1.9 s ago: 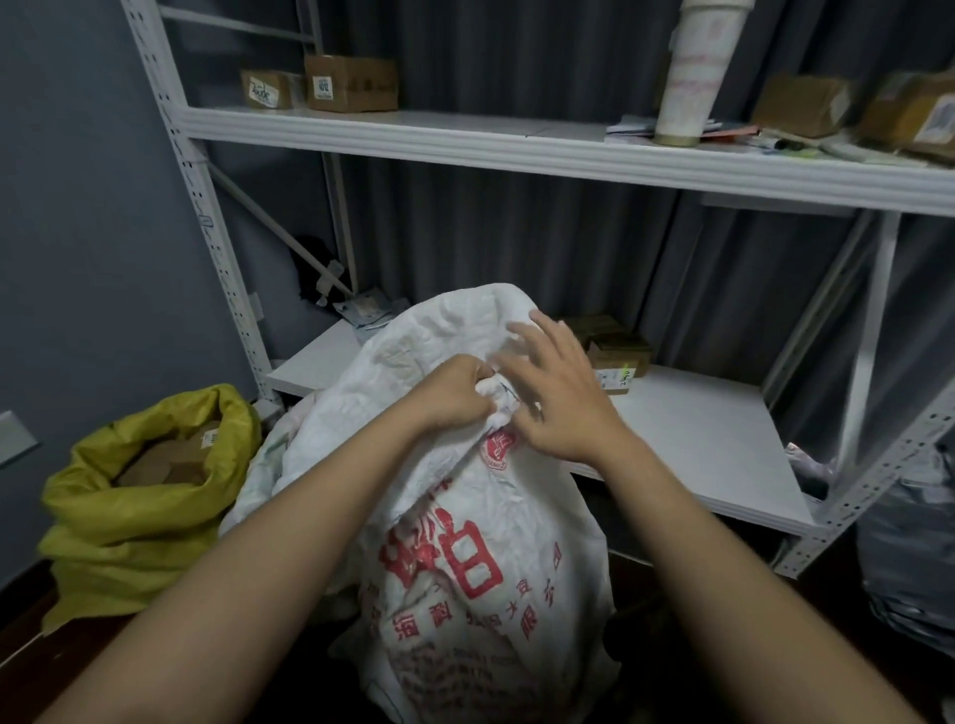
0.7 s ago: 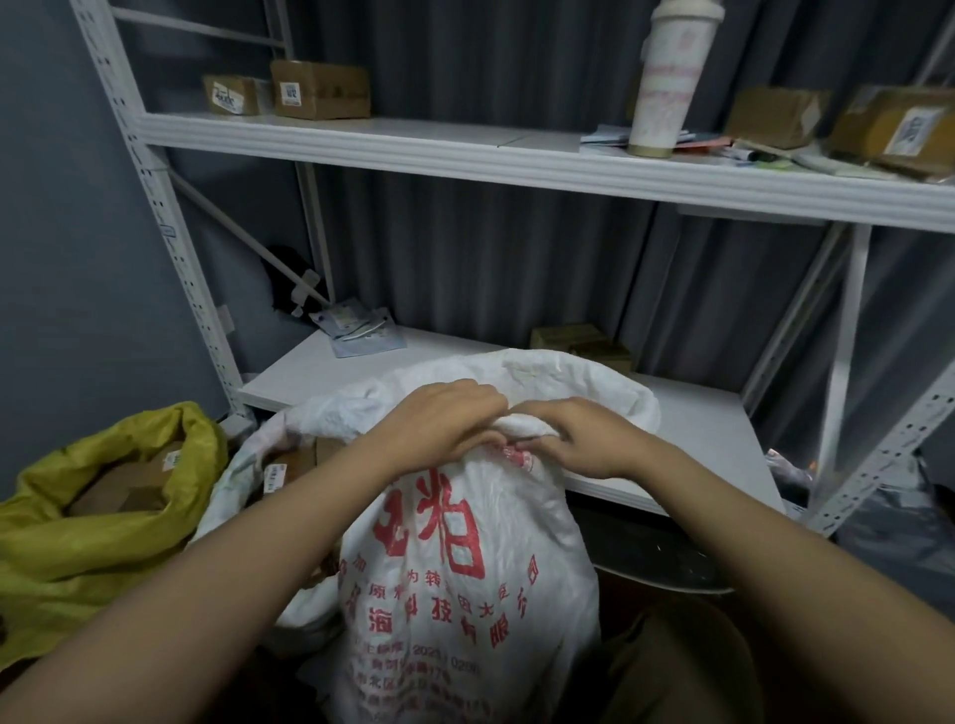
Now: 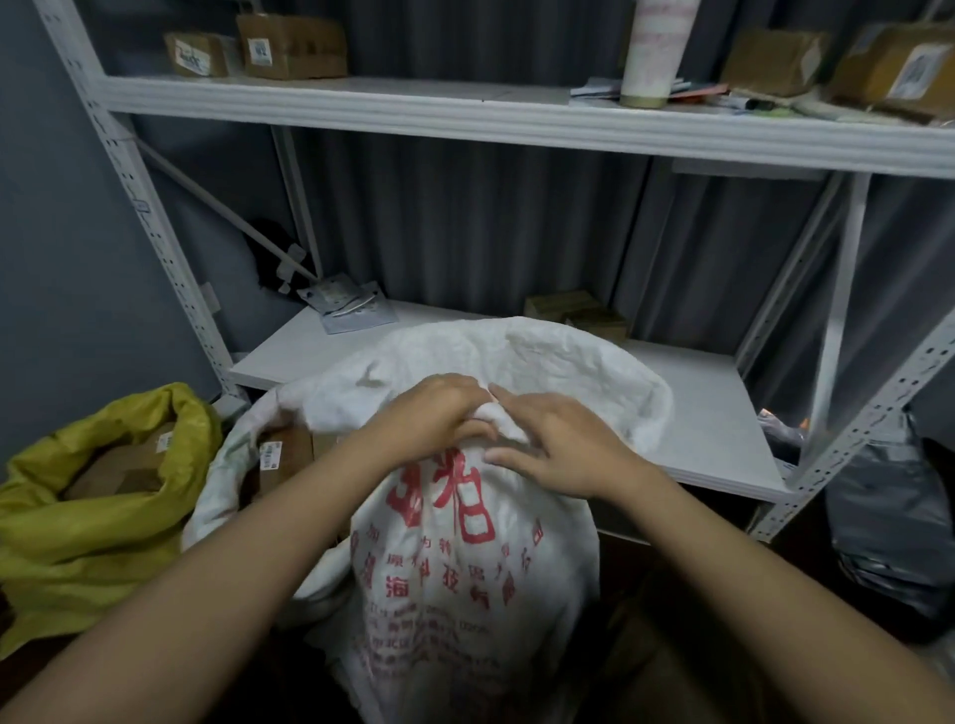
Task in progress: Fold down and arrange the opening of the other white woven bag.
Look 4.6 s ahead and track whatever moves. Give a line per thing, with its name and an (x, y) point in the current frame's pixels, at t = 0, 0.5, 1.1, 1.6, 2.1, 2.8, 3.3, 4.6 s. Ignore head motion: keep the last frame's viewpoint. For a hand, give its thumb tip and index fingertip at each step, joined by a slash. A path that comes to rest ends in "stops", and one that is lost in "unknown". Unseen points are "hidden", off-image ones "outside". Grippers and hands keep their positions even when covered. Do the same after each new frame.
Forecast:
white woven bag with red print: (477, 515) (479, 531) (493, 531) (481, 569) (489, 593) (469, 615) (456, 651) (431, 700)
left hand: (505, 427)/(501, 428) (459, 385)/(418, 383) (476, 379)/(467, 405) (427, 418)/(417, 431) (450, 469)/(444, 419) (462, 512)/(436, 438) (454, 512)/(429, 486) (415, 464)/(408, 478)
right hand: (490, 439)/(479, 393) (513, 415)/(511, 416) (491, 433)/(485, 417) (450, 453)/(454, 450) (487, 471)/(462, 410) (492, 488)/(490, 487) (481, 525)/(475, 504) (463, 515)/(455, 511)

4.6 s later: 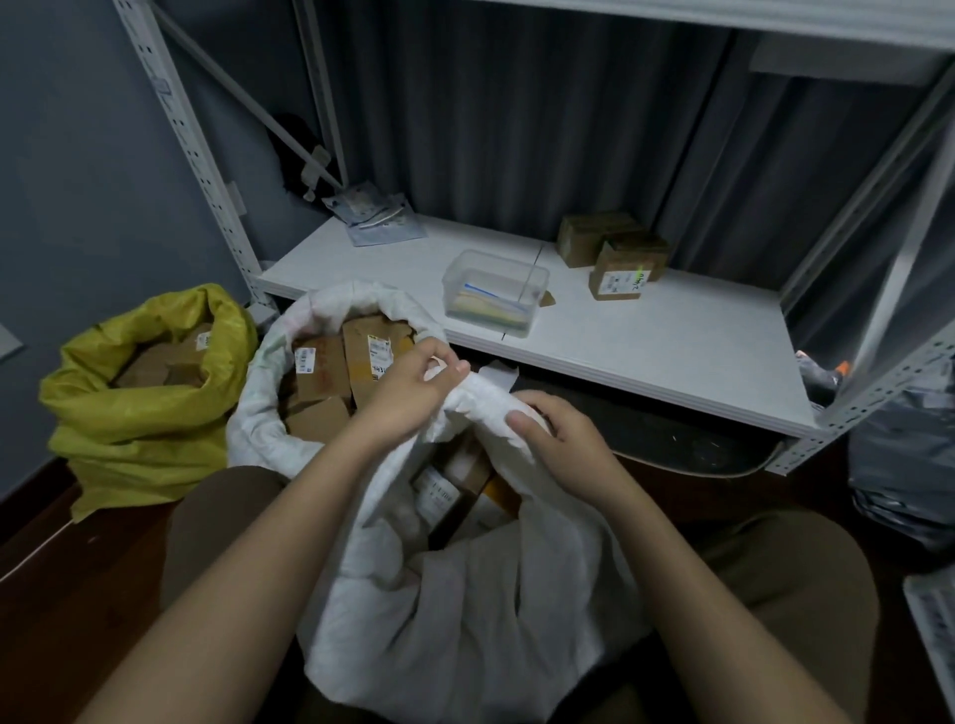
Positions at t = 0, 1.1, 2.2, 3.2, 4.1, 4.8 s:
white woven bag with red print: (477, 567) (496, 448) (542, 365) (524, 400) (533, 409) (522, 398)
left hand: (466, 359)/(459, 371) (498, 285)/(483, 291) (519, 169)/(505, 198) (581, 183)/(516, 171) (533, 237)/(537, 203) (543, 259)/(565, 252)
right hand: (511, 411)/(502, 408) (532, 335)/(532, 318) (540, 199)/(545, 184) (565, 175)/(564, 145) (563, 234)/(553, 235) (557, 273)/(542, 265)

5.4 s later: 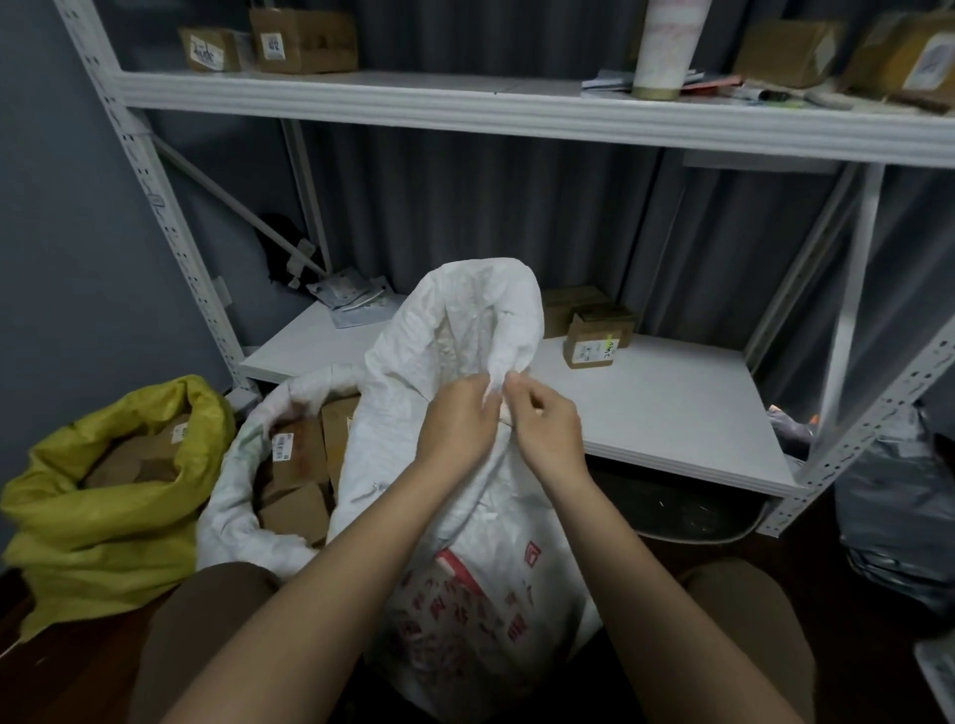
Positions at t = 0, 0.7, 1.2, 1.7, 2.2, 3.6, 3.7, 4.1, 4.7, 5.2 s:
white woven bag with red print: (477, 500) (501, 508) (488, 536) (491, 541) (499, 543) (502, 581) (499, 589) (500, 607) (546, 550) (508, 608)
left hand: (497, 384)/(493, 413) (496, 456)/(488, 392) (471, 408)/(492, 403) (499, 433)/(486, 442) (518, 488)/(499, 485) (469, 483)/(477, 476) (477, 490)/(477, 487) (463, 496)/(447, 476) (454, 490)/(436, 462) (495, 509)/(474, 478)
right hand: (509, 375)/(498, 391) (540, 411)/(533, 390) (521, 401)/(506, 373) (536, 446)/(503, 405) (533, 468)/(523, 447) (480, 514)/(504, 484) (492, 517)/(498, 492) (464, 542)/(480, 511) (448, 583)/(446, 558) (481, 473)/(490, 463)

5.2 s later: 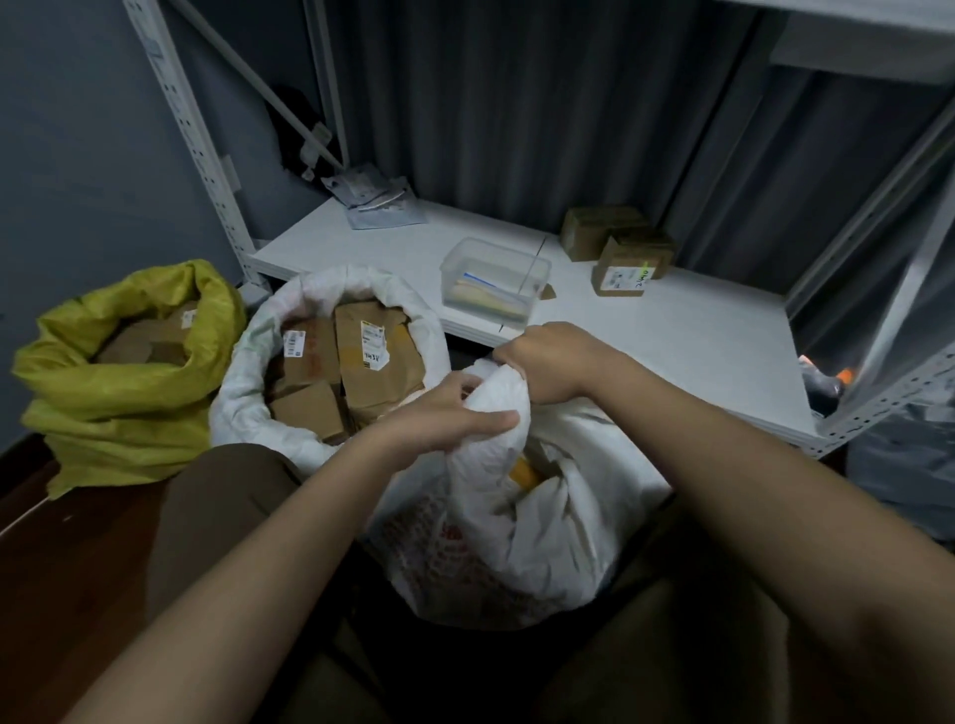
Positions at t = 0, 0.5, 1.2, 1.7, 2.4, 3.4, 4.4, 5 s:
white woven bag with red print: (522, 515) (520, 516) (523, 540) (512, 577) (522, 563) (520, 530) (500, 470) (503, 458)
left hand: (520, 417)/(497, 386) (506, 453)/(486, 372) (493, 440)/(471, 389) (485, 444)/(485, 375) (505, 432)/(507, 364) (531, 394)/(519, 350) (533, 308)/(492, 272) (560, 330)/(560, 277)
right hand: (505, 381)/(515, 372) (527, 412)/(535, 405) (536, 422)/(540, 415) (518, 467)/(519, 451) (522, 446)/(527, 433) (556, 400)/(547, 377) (558, 343)/(542, 337) (556, 367)/(546, 349)

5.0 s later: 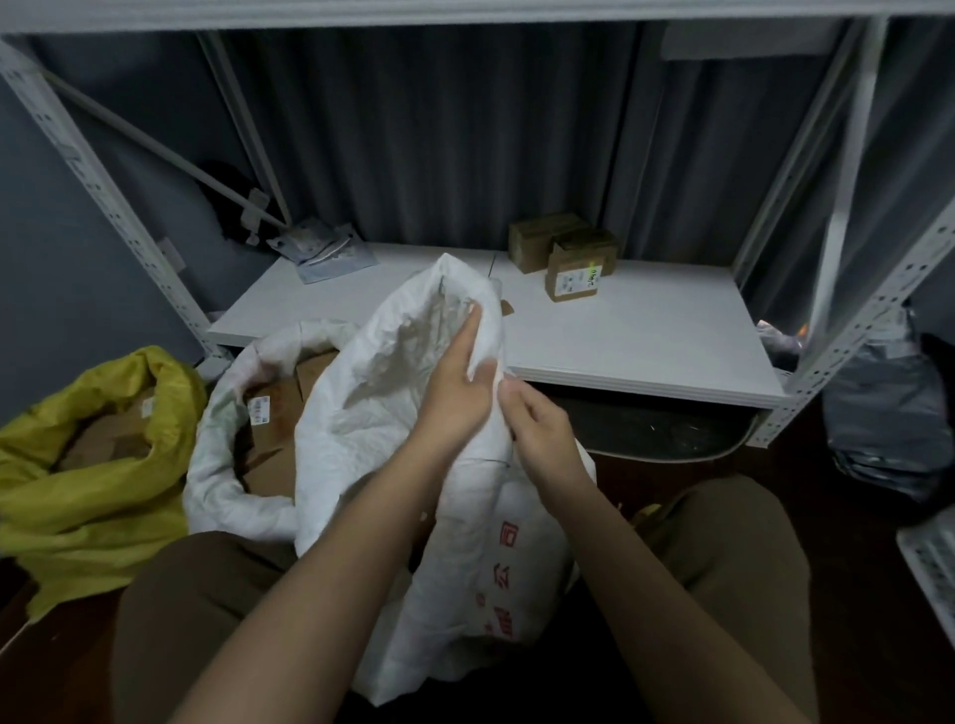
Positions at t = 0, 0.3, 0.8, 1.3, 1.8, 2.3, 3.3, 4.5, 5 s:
white woven bag with red print: (463, 493) (464, 496) (480, 490) (448, 436) (464, 423) (477, 484) (480, 485) (483, 473) (495, 467)
left hand: (493, 356)/(485, 305) (507, 394)/(488, 324) (508, 365)/(513, 336) (504, 439)/(520, 394) (507, 440)/(501, 416) (466, 419)/(475, 401) (503, 449)/(495, 422) (409, 428)/(420, 432) (455, 444)/(401, 430)
right hand: (497, 392)/(485, 376) (508, 376)/(510, 360) (529, 417)/(523, 392) (528, 446)/(526, 462) (526, 450)/(522, 433) (530, 413)/(526, 365) (522, 440)/(500, 426) (497, 490)/(509, 487) (487, 543)/(482, 536)

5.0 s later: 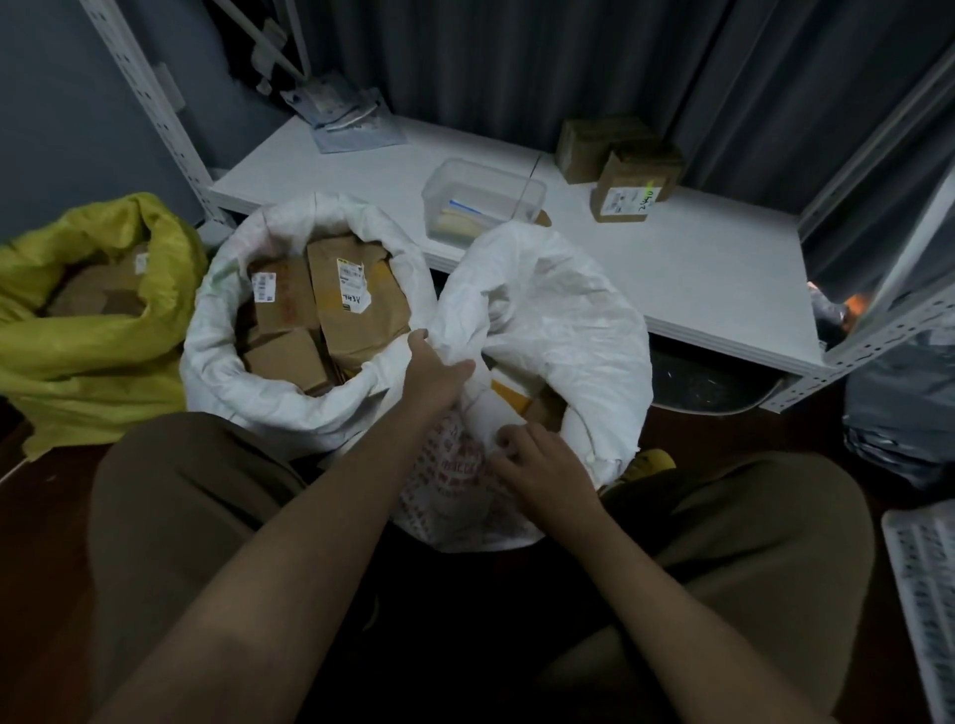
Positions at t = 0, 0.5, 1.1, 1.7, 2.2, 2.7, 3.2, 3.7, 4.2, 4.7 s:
white woven bag with red print: (522, 388) (517, 448) (501, 486) (511, 483) (517, 475) (520, 475) (522, 467) (525, 440) (540, 389) (538, 427)
left hand: (482, 357)/(423, 333) (474, 406)/(447, 336) (472, 411)/(448, 358) (459, 365)/(459, 363) (444, 334)/(438, 358) (449, 323)/(456, 345) (463, 309)/(463, 324) (498, 294)/(454, 294) (476, 291)/(442, 263) (555, 283)/(537, 280)
right hand: (503, 464)/(500, 458) (504, 368)/(480, 358) (499, 396)/(497, 393) (478, 371)/(467, 360) (481, 353)/(468, 331) (491, 369)/(506, 357) (509, 349)/(517, 342) (542, 356)/(551, 332) (589, 283)/(606, 256) (577, 270)/(580, 265)

